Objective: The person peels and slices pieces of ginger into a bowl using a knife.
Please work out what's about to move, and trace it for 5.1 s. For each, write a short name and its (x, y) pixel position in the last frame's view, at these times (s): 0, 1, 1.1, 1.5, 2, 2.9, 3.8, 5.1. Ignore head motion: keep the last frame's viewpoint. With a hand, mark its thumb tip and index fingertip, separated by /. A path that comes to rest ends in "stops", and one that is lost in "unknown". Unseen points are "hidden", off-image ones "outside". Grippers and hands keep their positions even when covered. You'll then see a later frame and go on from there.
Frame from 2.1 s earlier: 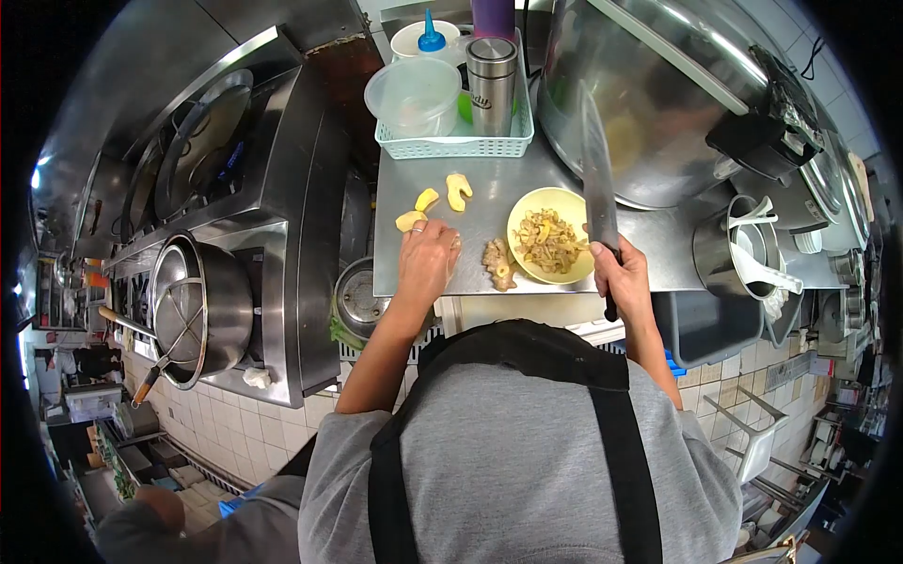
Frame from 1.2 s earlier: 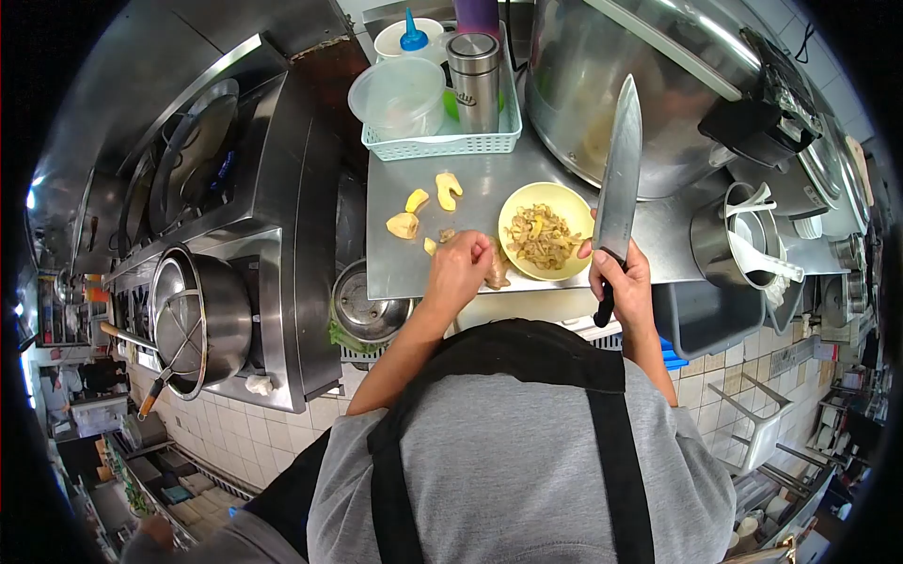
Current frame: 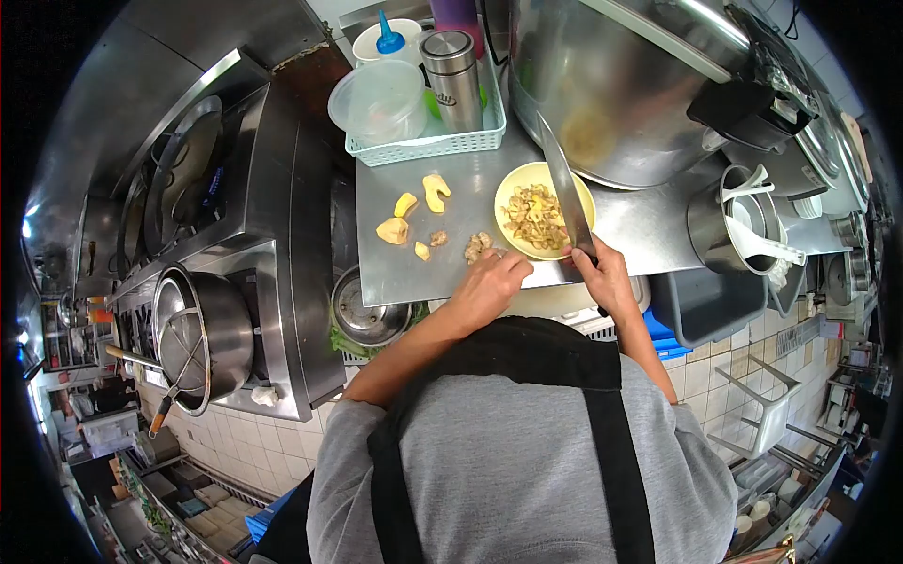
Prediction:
large chef's knife with black handle: (567, 197) (514, 220) (504, 233) (491, 247) (506, 207) (516, 201) (494, 229) (481, 245)
small ginger piece: (439, 238) (486, 241) (491, 241) (515, 243) (513, 241) (516, 242) hidden hidden
left hand: (519, 278)/(522, 273) (486, 233)/(493, 214) (489, 234)/(493, 212) (493, 236)/(496, 214) (503, 247)/(509, 222) (503, 247)/(508, 225) (499, 244)/(504, 227) (489, 231)/(501, 219)
right hand: (576, 251)/(569, 239) (529, 272)/(535, 220) (520, 277)/(527, 221) (512, 284)/(521, 220) (520, 256)/(529, 220) (519, 245)/(532, 219) (509, 269)/(528, 218) (503, 279)/(520, 224)

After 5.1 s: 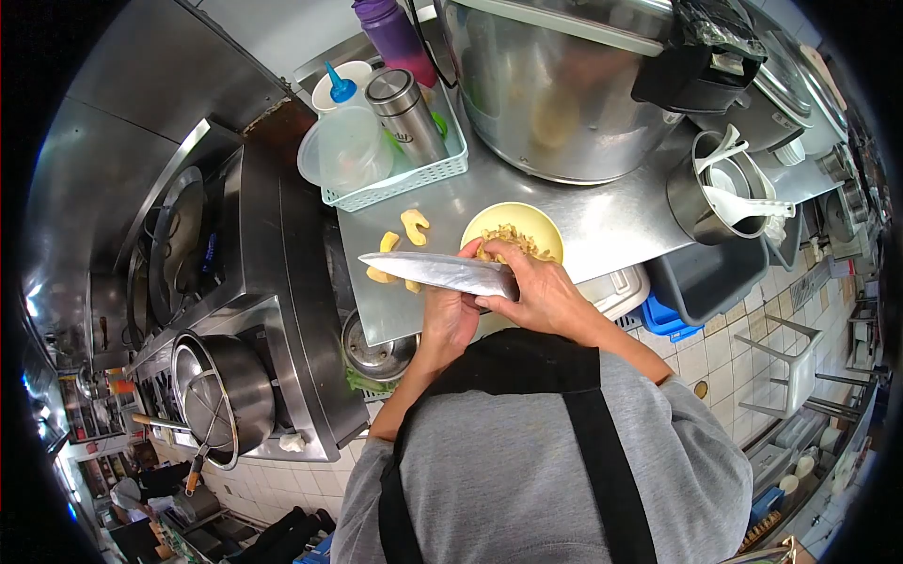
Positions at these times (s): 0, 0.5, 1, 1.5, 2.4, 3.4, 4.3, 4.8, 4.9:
large chef's knife with black handle: (457, 274) (460, 263) (475, 237) (459, 272) (472, 237) (462, 275) (463, 263) (464, 251) (487, 224)
small ginger piece: hidden hidden (478, 257) (474, 250) (495, 279) (473, 255) (477, 252) (486, 258) (487, 260)
left hand: (463, 258)/(475, 243) (471, 264)/(476, 247) (470, 262)/(473, 239) (461, 258)/(465, 235) (484, 268)/(490, 246) (461, 263)/(465, 245) (469, 265)/(465, 246) (485, 270)/(467, 247) (486, 272)/(471, 245)
right hand: (484, 302)/(491, 245) (485, 296)/(495, 240) (492, 273)/(502, 228) (488, 303)/(489, 239) (490, 266)/(501, 247) (489, 306)/(491, 246) (486, 297)/(490, 244) (482, 282)/(493, 242) (497, 262)/(501, 243)

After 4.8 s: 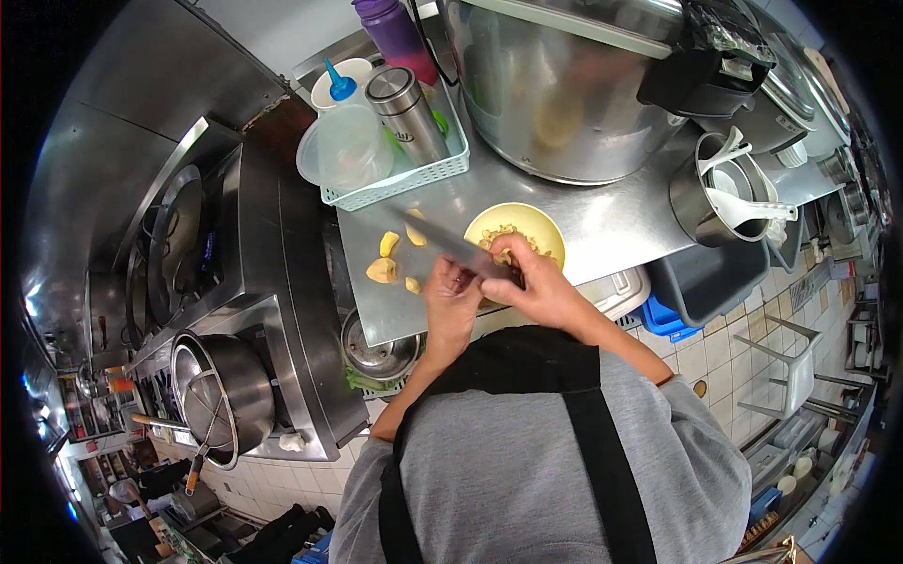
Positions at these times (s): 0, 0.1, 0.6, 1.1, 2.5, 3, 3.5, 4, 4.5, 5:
large chef's knife with black handle: (466, 254) (489, 226) (463, 263) (490, 227) (502, 240) (464, 268) (464, 269) (518, 234) (525, 231) (526, 252)
small ginger piece: (487, 260) (489, 262) (481, 254) (475, 251) (488, 261) (461, 267) (436, 274) (415, 279) stops
large knobbly unpeeled ginger root: (472, 293) (472, 293) (472, 293) (472, 293) (472, 293) (472, 293) (472, 293) (472, 293) (461, 281) (441, 269)
left hand: (486, 273)/(469, 249) (487, 274)/(472, 247) (473, 267)/(462, 244) (469, 259)/(467, 236) (473, 264)/(482, 251) (475, 268)/(482, 257) (473, 267)/(477, 251) (417, 287)/(413, 274) (468, 295)/(449, 269) (450, 286)/(430, 252)
right hand: (484, 285)/(495, 244) (499, 265)/(503, 245) (485, 299)/(493, 242) (504, 266)/(507, 235) (505, 261)/(509, 239) (487, 300)/(495, 246) (488, 301)/(497, 249) (521, 253)/(524, 243) (528, 250)/(532, 241) (520, 259)/(517, 239)

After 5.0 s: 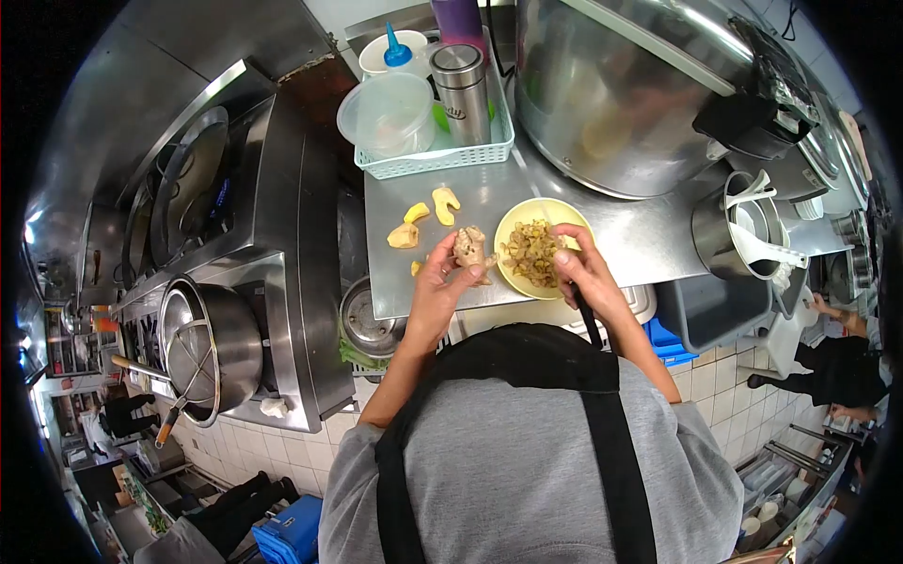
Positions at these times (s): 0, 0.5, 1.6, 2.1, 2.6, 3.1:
large chef's knife with black handle: (562, 248) (499, 240) (489, 258) (494, 251) (533, 282) (578, 307)
large knobbly unpeeled ginger root: (471, 251) (511, 246) (507, 246) (517, 251) (524, 254) (486, 263)
left hand: (480, 268)/(462, 232) (510, 269)/(500, 231) (488, 258)/(495, 224) (494, 259)/(506, 231) (501, 260)/(506, 225) (481, 271)/(477, 242)
right hand: (556, 253)/(553, 234) (519, 279)/(525, 235) (518, 300)/(528, 230) (515, 291)/(525, 229) (536, 273)/(525, 227) (570, 246)/(550, 231)

